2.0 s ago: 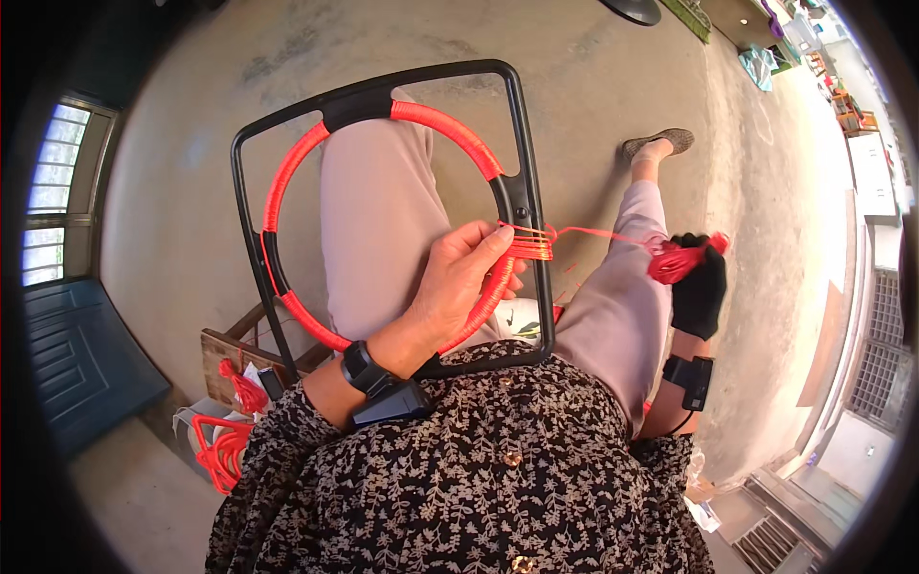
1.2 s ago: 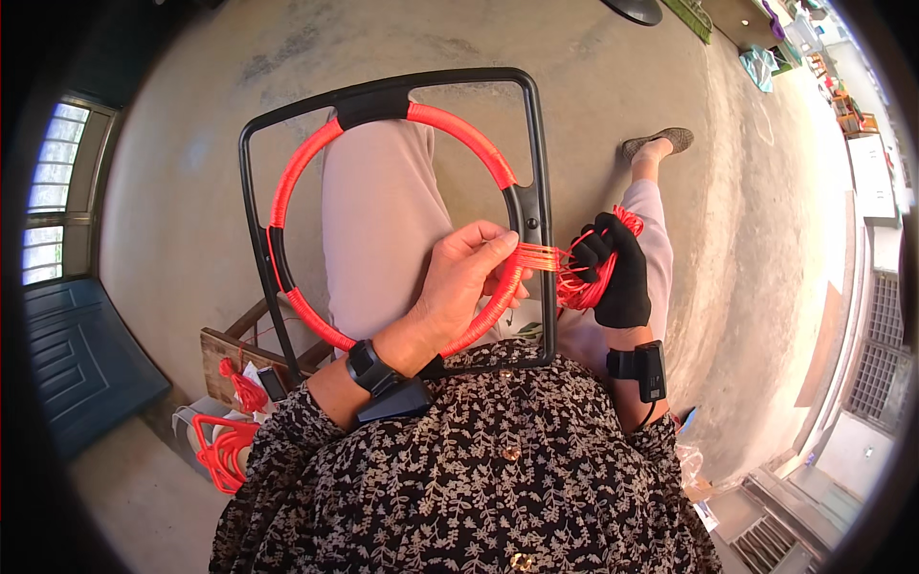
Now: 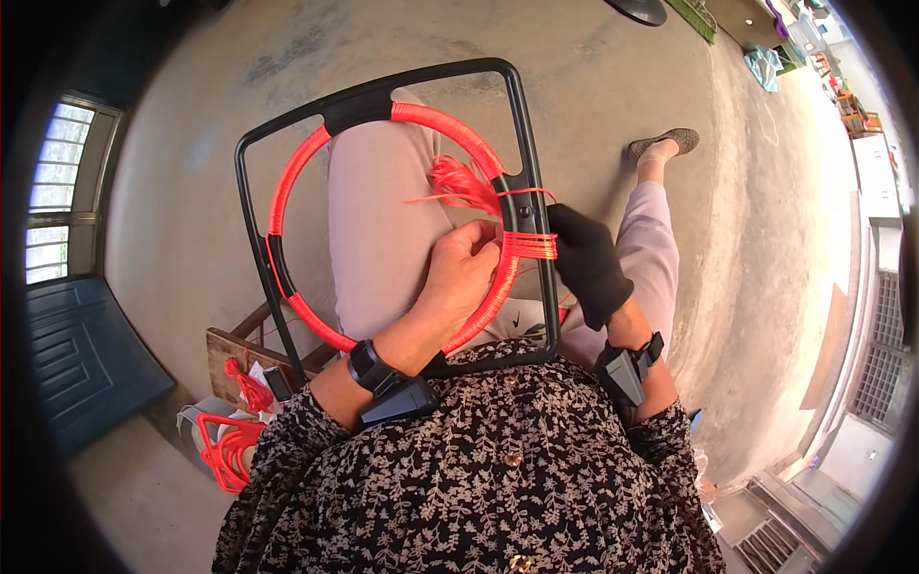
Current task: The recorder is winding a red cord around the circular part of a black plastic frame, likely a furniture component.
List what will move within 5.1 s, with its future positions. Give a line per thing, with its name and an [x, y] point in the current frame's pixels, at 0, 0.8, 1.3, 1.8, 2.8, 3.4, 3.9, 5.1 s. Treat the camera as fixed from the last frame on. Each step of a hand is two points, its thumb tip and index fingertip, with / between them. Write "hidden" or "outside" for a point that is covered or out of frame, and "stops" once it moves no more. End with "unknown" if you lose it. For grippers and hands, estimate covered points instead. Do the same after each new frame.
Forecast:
bundle of red cord: [465, 187] [583, 284] [648, 281] [652, 291] [586, 234] [648, 263] [591, 261] [594, 293]
left hand: [508, 236]/[518, 238] [511, 237]/[513, 235] [507, 228]/[512, 242] [498, 233]/[511, 236] [490, 227]/[488, 209] [505, 228]/[513, 240] [507, 235]/[517, 243] [506, 243]/[514, 261]
right hand: [535, 241]/[531, 223] [570, 248]/[562, 249] [690, 233]/[675, 236] [653, 291]/[644, 260] [602, 242]/[610, 222] [666, 230]/[648, 217] [633, 199]/[609, 206] [601, 245]/[581, 248]

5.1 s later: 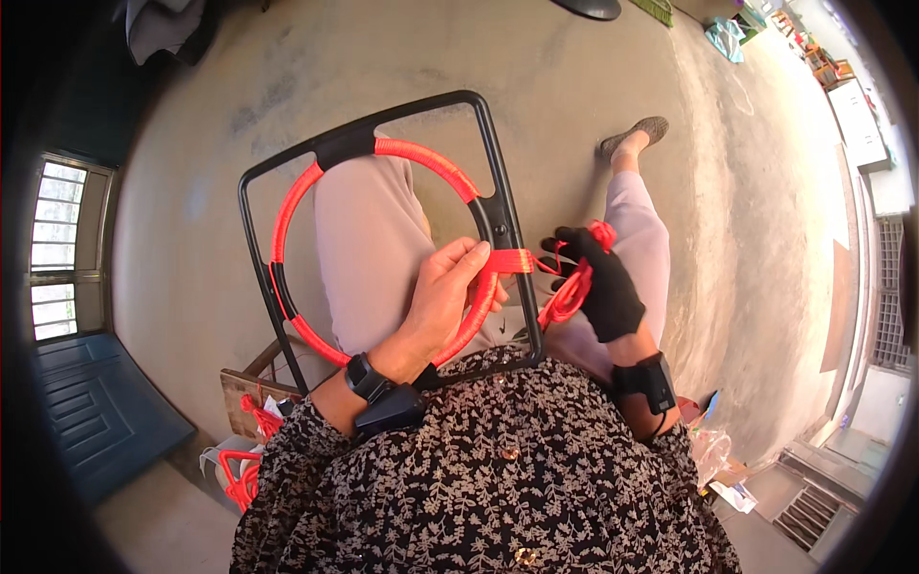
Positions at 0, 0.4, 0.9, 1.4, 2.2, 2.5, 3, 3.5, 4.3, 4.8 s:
black plastic frame with red-wrapped ring: [385, 250] [381, 233] [375, 258] [436, 264] [538, 104] [524, 127] [484, 136] [496, 119] [423, 187] [458, 186]
bundle of red cord: [577, 281] [676, 295] [655, 274] [588, 355] [615, 230] [599, 219] [587, 206] [590, 168] [534, 229] [548, 234]
left hand: [484, 246]/[495, 261] [436, 222]/[446, 237] [478, 287]/[477, 294] [573, 341]/[530, 326] [446, 496]/[447, 504] [459, 485]/[466, 490] [495, 497]/[507, 494] [523, 487]/[540, 486] [401, 554]/[415, 549] [395, 534]/[405, 529]
right hand: [576, 234]/[558, 241] [672, 262]/[665, 250] [635, 263]/[637, 247] [559, 304]/[529, 296] [644, 154]/[618, 144] [609, 135]/[585, 138] [581, 108]/[547, 120] [566, 92]/[533, 92] [475, 184]/[448, 174] [503, 183]/[471, 166]

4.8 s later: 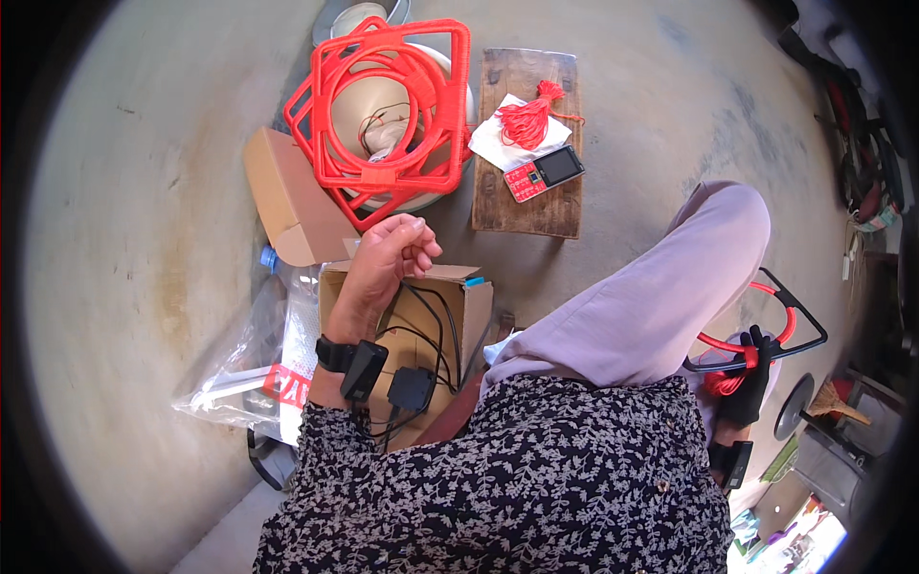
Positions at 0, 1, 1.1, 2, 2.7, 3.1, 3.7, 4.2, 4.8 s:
left hand: [417, 219]/[426, 235] [391, 312]/[364, 286] [395, 310]/[367, 286] [404, 296]/[367, 276] [405, 297]/[369, 275] unknown
right hand: [767, 352]/[764, 331] [771, 335]/[762, 319] stops

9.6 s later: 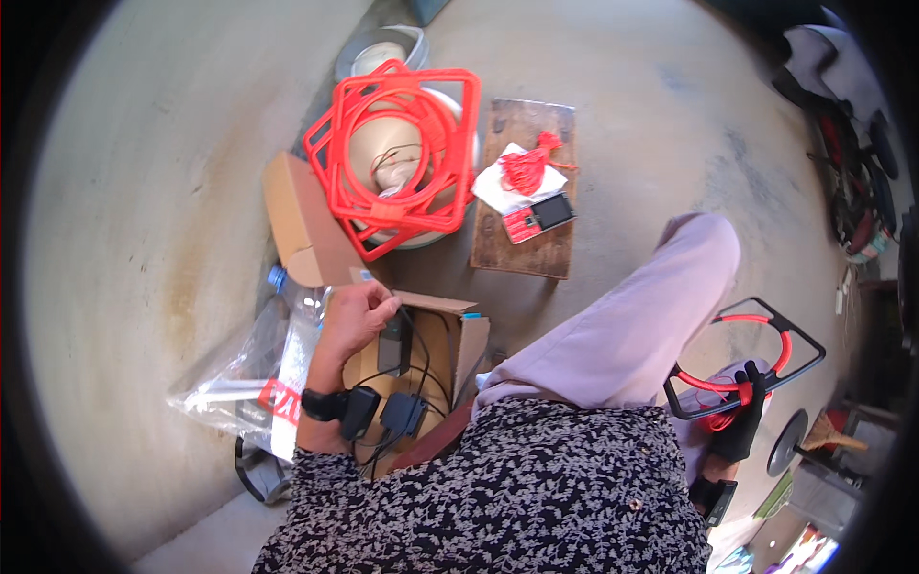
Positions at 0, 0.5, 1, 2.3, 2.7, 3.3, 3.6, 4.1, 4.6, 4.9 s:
black plastic frame with red-wrapped ring: [738, 354] [749, 360] [744, 348] [691, 312] [687, 300] [688, 304] [684, 305] [675, 302] [673, 299] [663, 292]
bundle of red cord: [719, 419] [714, 436] [714, 419] [691, 524] [699, 529] [723, 317] [714, 323] [743, 519] [698, 418] [725, 467]
left hand: [398, 308]/[386, 307] [660, 367]/[661, 358] [704, 378]/[714, 355] [715, 368]/[705, 386] [709, 364]/[697, 380] [708, 353]/[707, 356] [705, 367]/[707, 371] [700, 380]/[690, 387] [704, 374]/[701, 366] [700, 369]/[697, 358]
right hand: [760, 381]/[752, 364] [737, 402]/[732, 379] [718, 389]/[722, 365] [718, 525]/[721, 507] [719, 539]/[725, 520] [733, 405]/[750, 392] [691, 388]/[690, 373] [743, 546]/[753, 518] [707, 412]/[696, 414] [723, 456]/[717, 460]

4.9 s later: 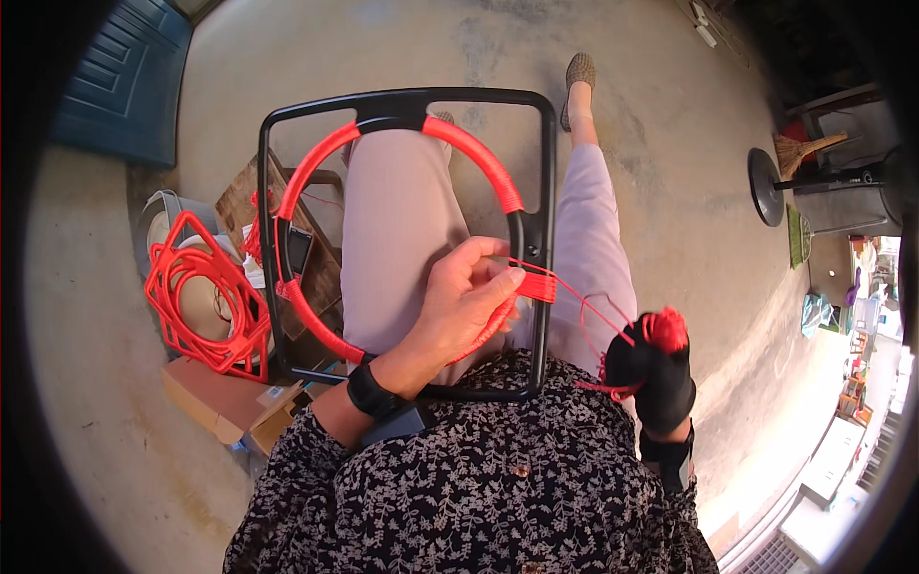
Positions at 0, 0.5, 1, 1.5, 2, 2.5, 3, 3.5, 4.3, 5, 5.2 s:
bundle of red cord: [650, 344] [565, 342] [477, 229] [648, 284] [619, 300] [597, 295] [628, 282] [497, 194] [736, 300] [604, 232] [638, 280]
left hand: [517, 272]/[516, 255] [508, 263]/[517, 266] [470, 257]/[479, 243] [495, 263]/[486, 233] [505, 263]/[506, 262] [492, 250]/[501, 249] [508, 259]/[511, 266] [490, 251]/[506, 238] [503, 260]/[511, 230] [507, 264]/[515, 252] [507, 265]/[516, 255]
right hand: [635, 336]/[634, 342] [573, 356]/[564, 330] [546, 256]/[566, 200] [670, 288]/[675, 274] [639, 267]/[615, 249] [642, 245]/[630, 262] [618, 244]/[621, 241] [565, 251]/[563, 238] [770, 291]/[759, 281] [633, 233]/[616, 220] [681, 223]/[633, 225]

